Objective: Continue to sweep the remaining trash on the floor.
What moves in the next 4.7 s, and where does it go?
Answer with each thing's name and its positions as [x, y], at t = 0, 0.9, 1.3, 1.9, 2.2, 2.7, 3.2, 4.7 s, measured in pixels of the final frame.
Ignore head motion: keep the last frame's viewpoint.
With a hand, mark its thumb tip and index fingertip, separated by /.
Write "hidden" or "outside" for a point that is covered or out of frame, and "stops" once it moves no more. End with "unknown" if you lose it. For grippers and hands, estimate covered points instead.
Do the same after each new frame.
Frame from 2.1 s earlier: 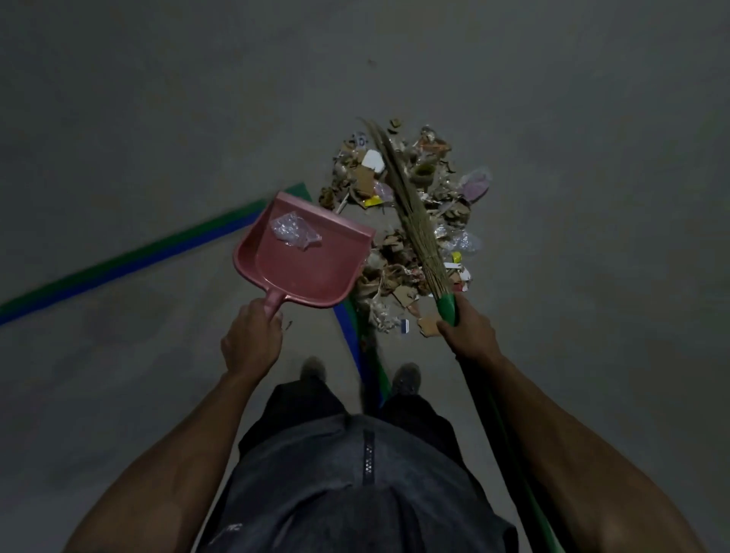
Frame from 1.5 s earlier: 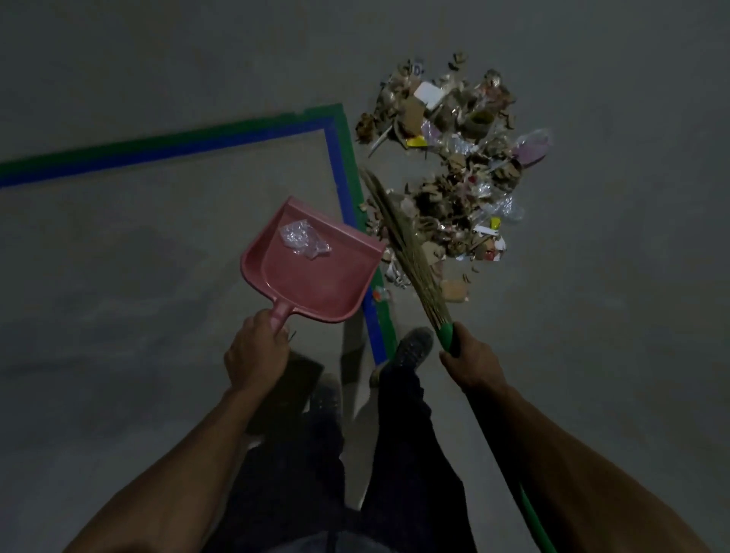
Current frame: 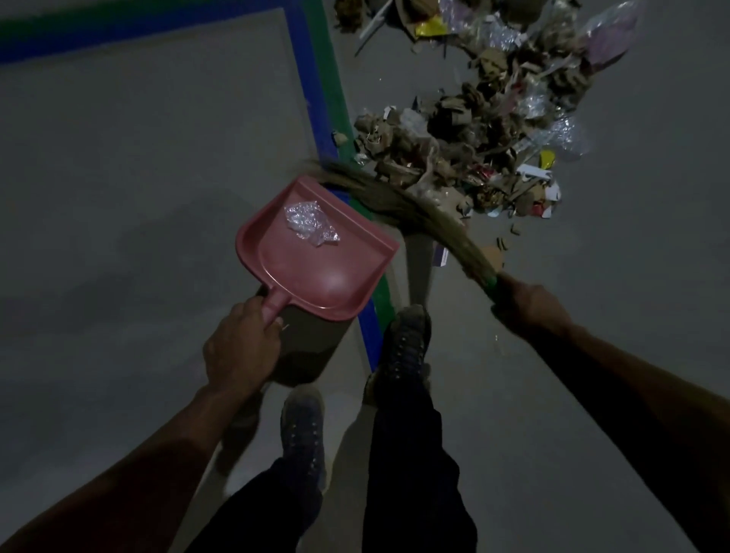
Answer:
pink dustpan: [316, 253] [328, 189] [321, 159] [333, 124] [331, 73] [378, 37] [373, 65] [393, 100]
grass broom with green handle: [488, 280] [477, 223] [492, 216] [537, 193] [550, 141] [569, 197] [468, 177] [440, 374]
bunch of paper and plastic trash: [456, 148] [496, 71] [496, 71] [491, 80] [484, 68] [484, 68] [468, 63] [459, 70]
crumpled clear plastic wrap: [310, 222] [321, 157] [310, 126] [328, 88] [330, 31] [390, 5] [384, 39] [408, 75]
left hand: [274, 318]/[263, 312] [290, 262]/[276, 252] [287, 243]/[271, 236] [300, 216]/[281, 206] [289, 159]/[272, 146] [308, 79]/[296, 69] [306, 96]/[297, 85] [321, 130]/[309, 118]
right hand: [495, 306]/[494, 284] [483, 245]/[477, 219] [494, 236]/[492, 207] [546, 216]/[541, 191] [544, 161]/[553, 122] [551, 197]/[568, 202] [451, 185]/[465, 188] [417, 363]/[430, 372]

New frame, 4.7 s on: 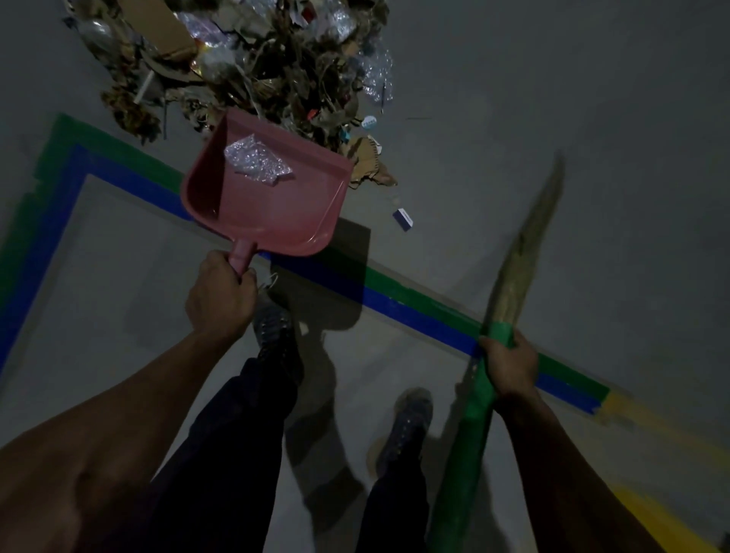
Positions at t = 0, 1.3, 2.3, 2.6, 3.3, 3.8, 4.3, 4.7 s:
pink dustpan: [267, 188] [220, 187] [216, 191] [202, 199] [222, 208] [243, 188] [245, 171] [240, 167]
grass broom with green handle: [500, 330] [361, 257] [391, 253] [381, 213] [369, 106] [376, 81] [377, 98] [345, 128]
bunch of paper and plastic trash: [279, 74] [279, 74] [279, 74] [279, 74] [279, 74] [279, 74] [262, 88] [258, 109]
crumpled clear plastic wrap: [257, 160] [206, 161] [199, 163] [184, 170] [206, 184] [230, 164] [225, 144] [219, 146]
left hand: [247, 269]/[229, 269] [209, 267]/[190, 266] [205, 271]/[188, 271] [190, 277]/[175, 277] [201, 275]/[192, 275] [228, 248]/[224, 248] [228, 215]/[221, 217] [229, 199]/[217, 197]
right hand: [478, 340]/[490, 332] [344, 273]/[359, 254] [378, 268]/[388, 251] [370, 236]/[392, 201] [373, 134]/[379, 83] [386, 103]/[376, 70] [387, 121]/[375, 80] [355, 147]/[340, 115]

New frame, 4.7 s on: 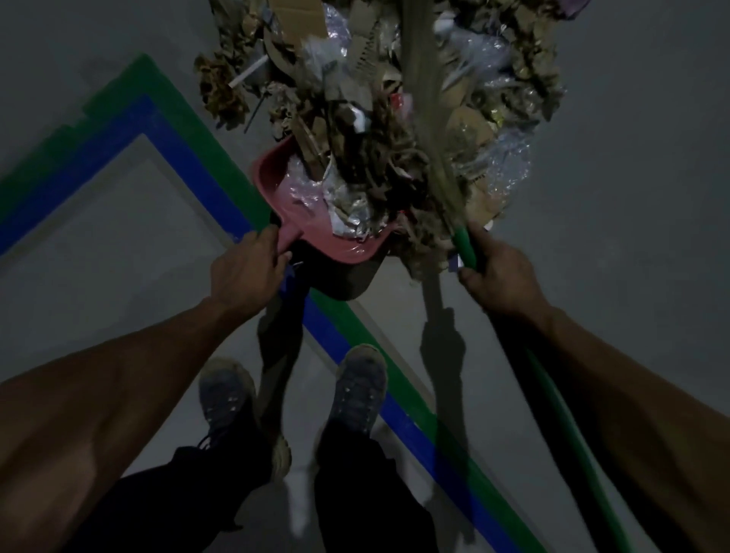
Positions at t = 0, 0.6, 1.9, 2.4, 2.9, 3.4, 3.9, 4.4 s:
pink dustpan: [314, 219] [297, 218] hidden hidden hidden hidden hidden hidden
bunch of paper and plastic trash: [365, 154] [341, 161] hidden hidden hidden hidden hidden hidden
crumpled clear plastic wrap: [301, 185] [281, 192] hidden hidden hidden hidden hidden hidden

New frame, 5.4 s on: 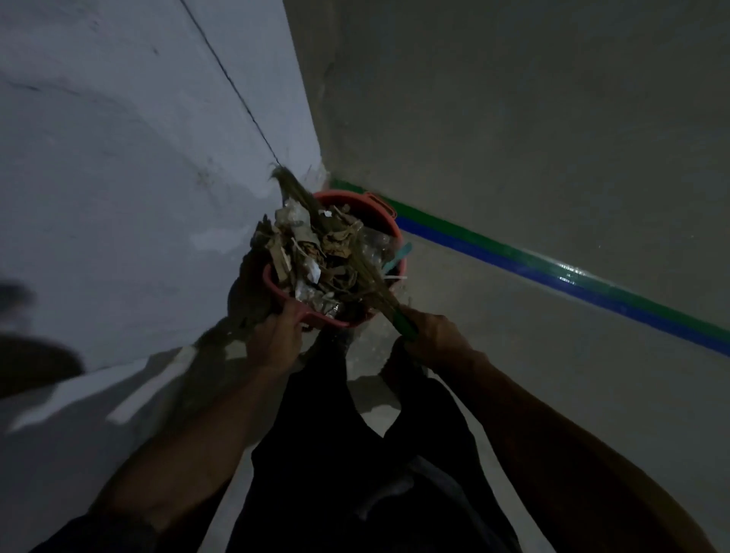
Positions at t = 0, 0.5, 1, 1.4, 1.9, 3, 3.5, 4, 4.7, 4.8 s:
pink dustpan: [314, 299] [304, 284] [301, 271] [304, 256] [297, 262] [276, 304] [312, 276] [338, 254] [318, 307] [326, 332]
grass broom with green handle: [400, 323] [395, 309] [381, 321] [381, 314] [369, 332] [356, 438] [388, 355] [400, 361] [419, 484] [425, 527]
bunch of paper and plastic trash: [322, 257] [324, 248] [326, 243] [333, 246] [328, 249] [361, 260] stops
left hand: [300, 325]/[296, 300] [292, 285]/[291, 284] [310, 278]/[297, 267] [318, 270]/[314, 267] [306, 272]/[301, 271] [258, 329]/[252, 325] unknown
right hand: [407, 344]/[395, 310] [396, 326]/[394, 294] [378, 334]/[382, 311] [378, 323]/[380, 307] [367, 352]/[375, 320] [338, 459]/[371, 419] [373, 368]/[403, 344] [388, 372]/[415, 352] [401, 500]/[435, 472] [407, 543]/[444, 513]

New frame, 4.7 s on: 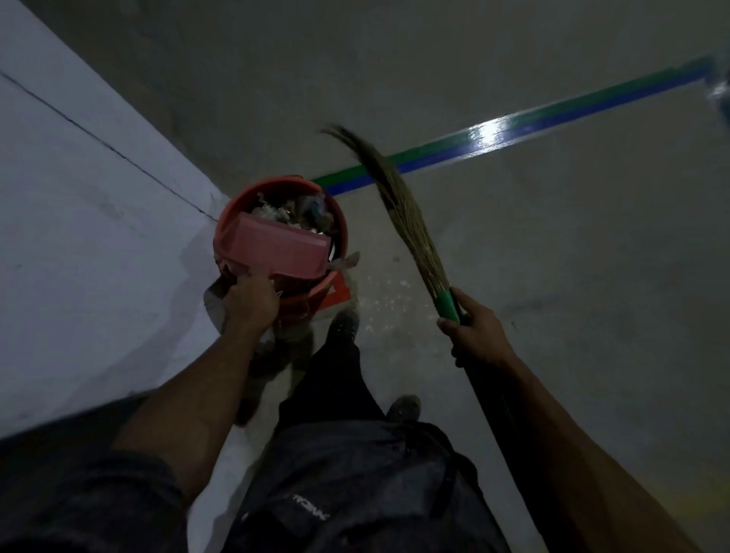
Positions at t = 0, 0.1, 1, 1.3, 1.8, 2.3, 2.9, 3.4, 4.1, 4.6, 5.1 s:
pink dustpan: [276, 249] [292, 254] [676, 163] outside outside outside outside outside outside outside outside
grass broom with green handle: [445, 301] [471, 322] outside outside outside outside outside outside outside outside outside
left hand: [266, 282]/[258, 286] [286, 293]/[271, 295] [609, 203]/[595, 191] [722, 148]/[716, 134] outside outside outside outside outside outside outside
right hand: [440, 321]/[450, 285] [467, 341]/[477, 303] outside outside outside outside outside outside outside outside outside

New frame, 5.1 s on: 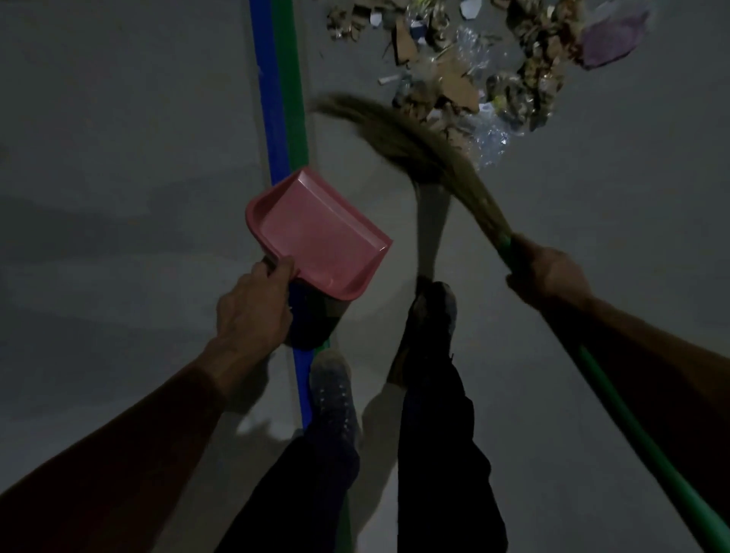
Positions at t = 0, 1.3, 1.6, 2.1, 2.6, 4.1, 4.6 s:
pink dustpan: [318, 234] [245, 205] [130, 263] [77, 287] [52, 287] [94, 151] [107, 12]
grass broom with green handle: [506, 249] [453, 244] [303, 258] [280, 258] [209, 232] [348, 131] [317, 73]
left hand: [283, 298]/[287, 252] [234, 283]/[225, 234] [126, 329]/[119, 291] [68, 349]/[66, 315] [52, 348]/[45, 311] [82, 233]/[76, 193] [85, 107]/[86, 60]
right hand: [512, 276]/[510, 240] [456, 277]/[456, 220] [309, 291]/[308, 237] [277, 279]/[288, 242] [206, 265]/[218, 214] [345, 157]/[357, 148] [316, 103]/[325, 83]

